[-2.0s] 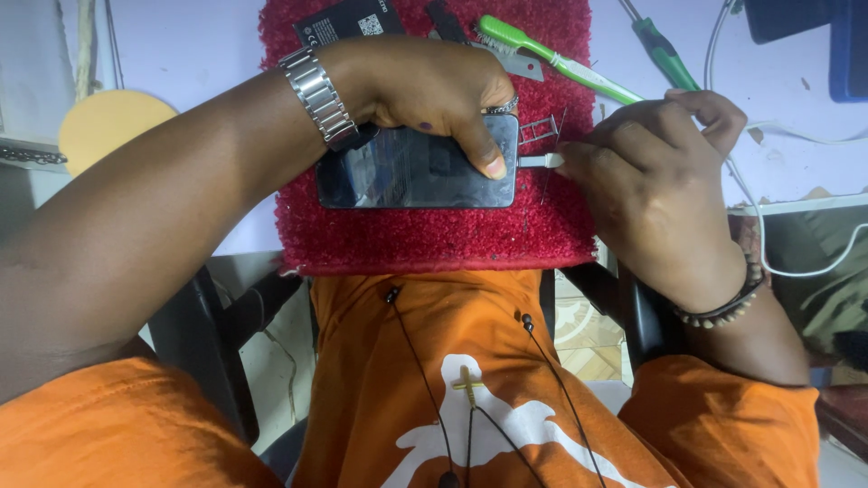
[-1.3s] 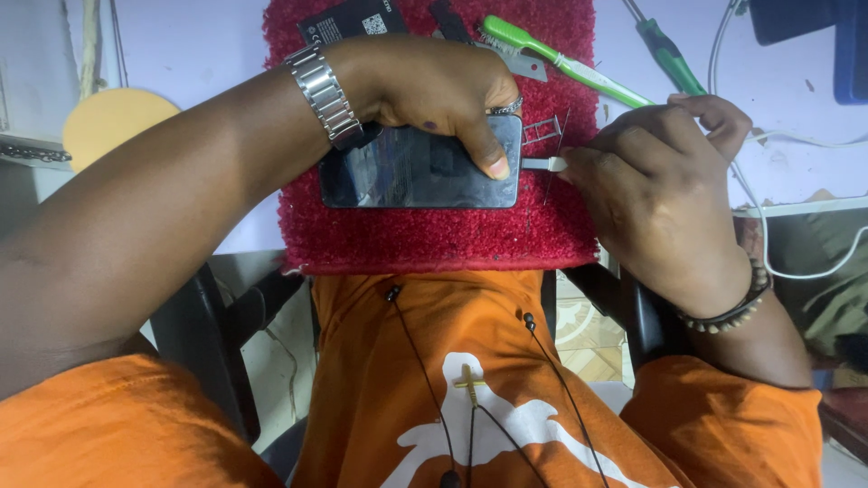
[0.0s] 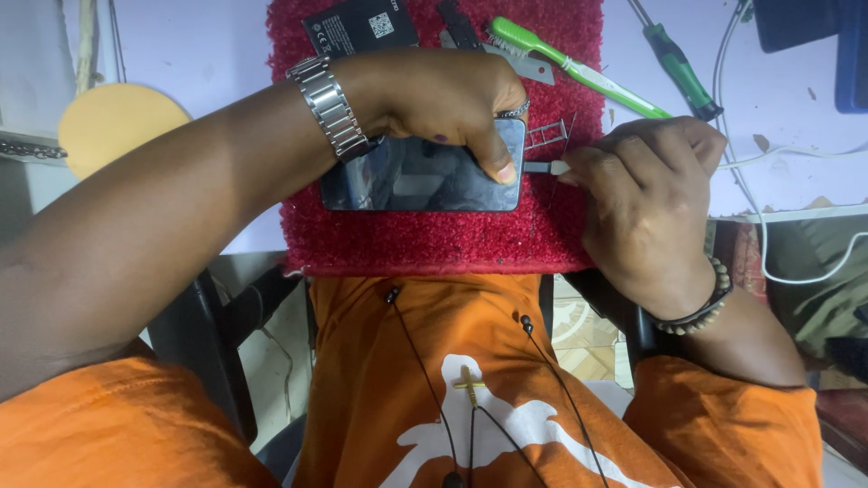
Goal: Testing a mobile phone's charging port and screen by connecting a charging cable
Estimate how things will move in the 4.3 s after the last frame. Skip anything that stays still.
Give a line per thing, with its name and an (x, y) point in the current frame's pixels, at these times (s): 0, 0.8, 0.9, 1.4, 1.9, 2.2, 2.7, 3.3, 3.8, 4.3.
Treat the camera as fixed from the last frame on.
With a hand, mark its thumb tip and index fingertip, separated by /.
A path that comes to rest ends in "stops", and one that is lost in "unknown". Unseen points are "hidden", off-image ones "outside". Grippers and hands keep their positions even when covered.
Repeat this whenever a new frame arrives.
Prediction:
black Tecno smartphone: (422, 171) (335, 132) (354, 148) (380, 152) (361, 157) (358, 171) (366, 162) (381, 182) (360, 166) (348, 171)
white charging cable: (556, 168) (560, 183) (562, 183) (538, 228) (527, 240) (526, 247) (527, 236) (514, 211) (524, 232) (517, 233)
small metal SIM ejector pin: hidden hidden hidden (444, 233) (438, 258) hidden hidden hidden hidden hidden
left hand: (508, 181)/(488, 147) (504, 165)/(487, 198) (515, 163)/(491, 204) (489, 234)/(499, 209) (487, 249)/(496, 218) (473, 237)/(473, 222) (466, 209)/(471, 211) (471, 220)/(475, 193) (362, 257)/(385, 252) (464, 218)/(440, 216)
right hand: (585, 152)/(573, 162) (582, 164)/(583, 181) (581, 167)/(590, 189) (547, 218)/(571, 258) (538, 231)/(553, 265) (540, 235)/(547, 270) (539, 224)/(555, 262) (399, 306)/(391, 301) (347, 276)/(354, 257) (334, 304)/(349, 313)

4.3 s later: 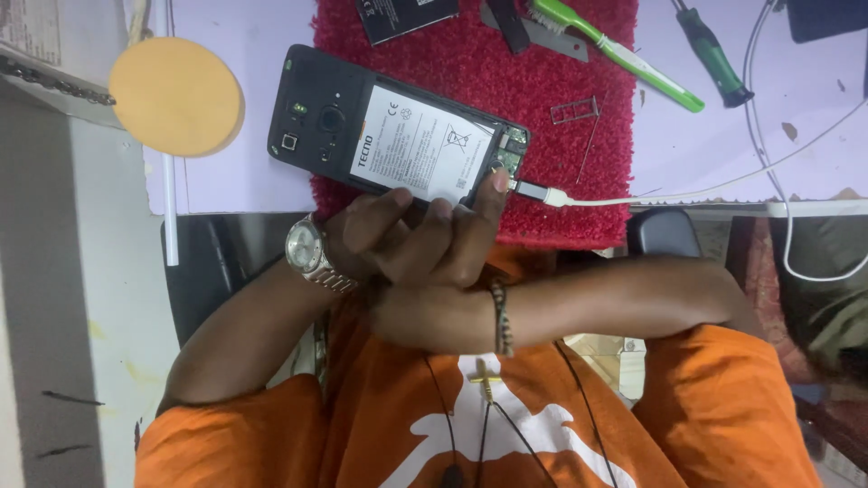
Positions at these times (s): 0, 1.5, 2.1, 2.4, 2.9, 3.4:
black Tecno smartphone: (397, 131) (406, 141) (384, 110) (315, 117) (488, 129) (424, 139)
white charging cable: (555, 198) (561, 207) (548, 161) (566, 140) (572, 145) (562, 136)
left hand: (502, 184)/(482, 177) (503, 185)/(500, 185) (458, 165)/(488, 143) (445, 116)/(438, 185) (504, 170)/(442, 124) (504, 161)/(477, 116)
right hand: (359, 279)/(373, 289) (572, 219)/(601, 168) (563, 219)/(593, 163) (592, 208)/(604, 123) (586, 159)/(633, 157) (607, 156)/(624, 117)

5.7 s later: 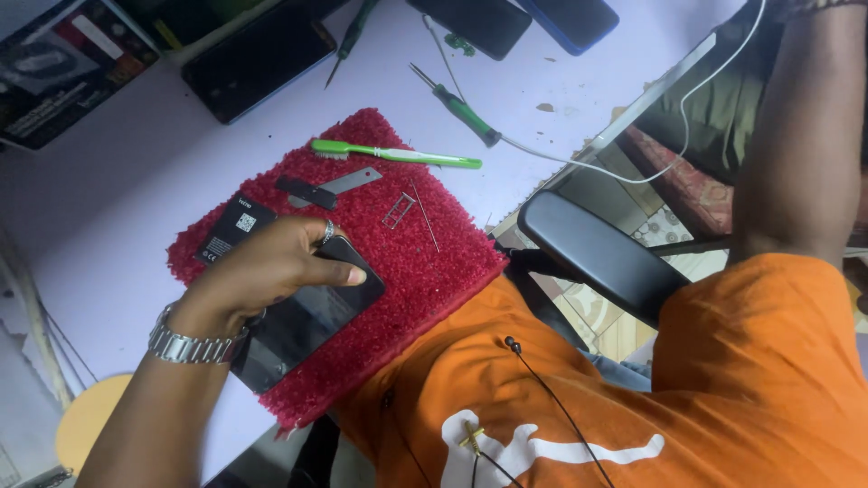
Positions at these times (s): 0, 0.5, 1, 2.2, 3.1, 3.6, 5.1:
white charging cable: (682, 115) (596, 187) (492, 274) (432, 289) (404, 249) (392, 247) (390, 254)
left hand: (362, 282)/(357, 265) (371, 282)/(363, 270) (366, 280)/(310, 260) (361, 309)/(360, 293) (366, 288)/(298, 275) (367, 289)/(316, 283) (368, 290)/(302, 269)

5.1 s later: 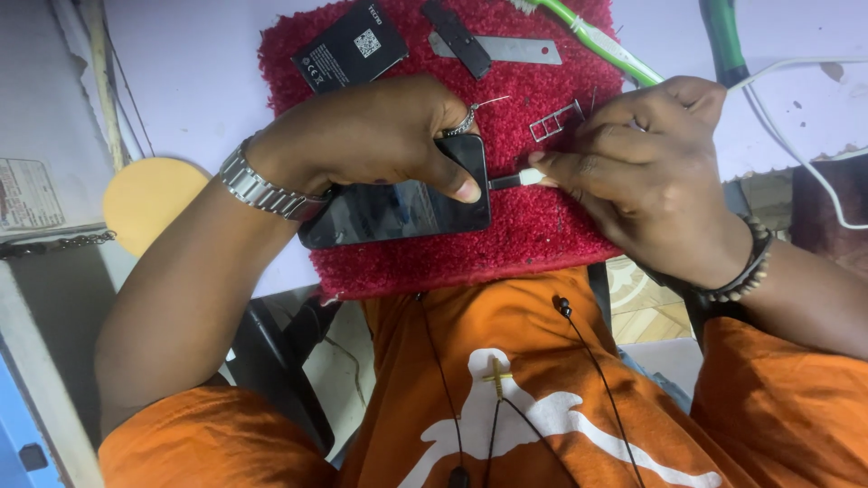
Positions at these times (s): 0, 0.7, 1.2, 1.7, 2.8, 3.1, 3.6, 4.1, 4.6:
right hand: (546, 157)/(539, 168) (545, 174)/(542, 164) (535, 180)/(545, 180) (542, 175)/(535, 173) (538, 176)/(534, 174) (542, 172)/(534, 166) (534, 172)/(532, 165) (552, 168)/(534, 163) (542, 173)/(534, 164)

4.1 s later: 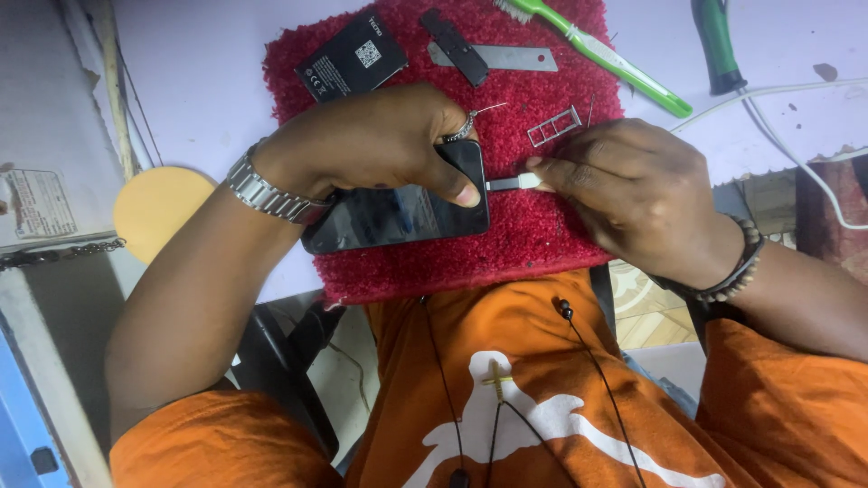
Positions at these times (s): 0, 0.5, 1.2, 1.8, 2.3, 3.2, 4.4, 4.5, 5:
black Tecno smartphone: (397, 207) (397, 207) (398, 207) (395, 208) (395, 208) (396, 207) (398, 223) (468, 184) (395, 225)
white charging cable: (528, 180) (527, 182) (527, 181) (527, 182) (525, 184) (527, 183) (535, 186) (544, 193) (538, 225)
left hand: (477, 203)/(421, 158) (478, 203)/(422, 150) (478, 202)/(422, 151) (475, 204)/(421, 146) (475, 205)/(423, 149) (475, 204)/(424, 144) (476, 203)/(420, 171) (483, 203)/(444, 205) (490, 240)/(488, 231)
right hand: (549, 171)/(532, 166) (540, 176)/(532, 167) (544, 174)/(534, 167) (537, 179)/(532, 168) (536, 179)/(530, 170) (541, 179)/(533, 170) (541, 185)/(552, 182) (540, 206)/(557, 185) (539, 236)/(546, 217)

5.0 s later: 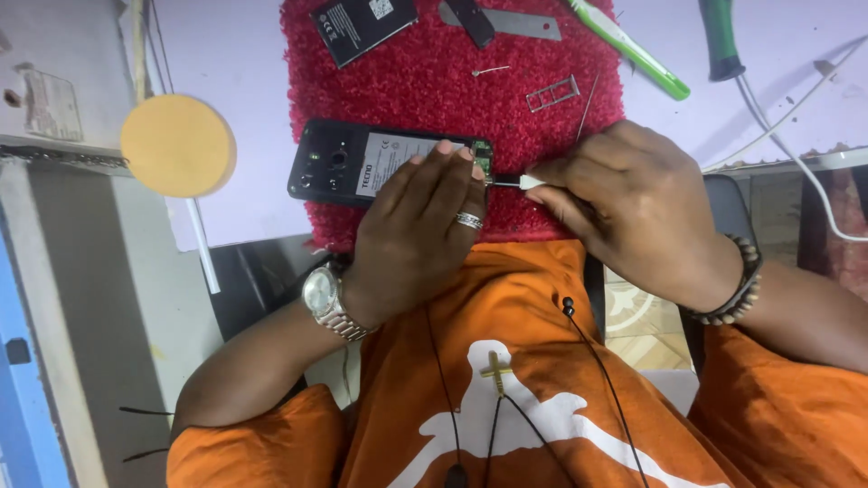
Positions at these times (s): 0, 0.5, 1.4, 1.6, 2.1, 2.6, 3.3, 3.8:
white charging cable: (529, 182) (526, 181) (522, 175) (519, 177) (512, 180) stops
left hand: (481, 191)/(479, 182) (500, 264)/(467, 181) (495, 241)/(475, 179) (489, 227)/(476, 178) (492, 245)/(479, 182) (488, 238)/(477, 180) (480, 224)/(476, 180) (487, 230)/(475, 179)
right hand: (529, 193)/(538, 175) (517, 205)/(535, 180) (515, 195)/(529, 172) (508, 193)/(519, 172) (507, 190)/(518, 171) stops

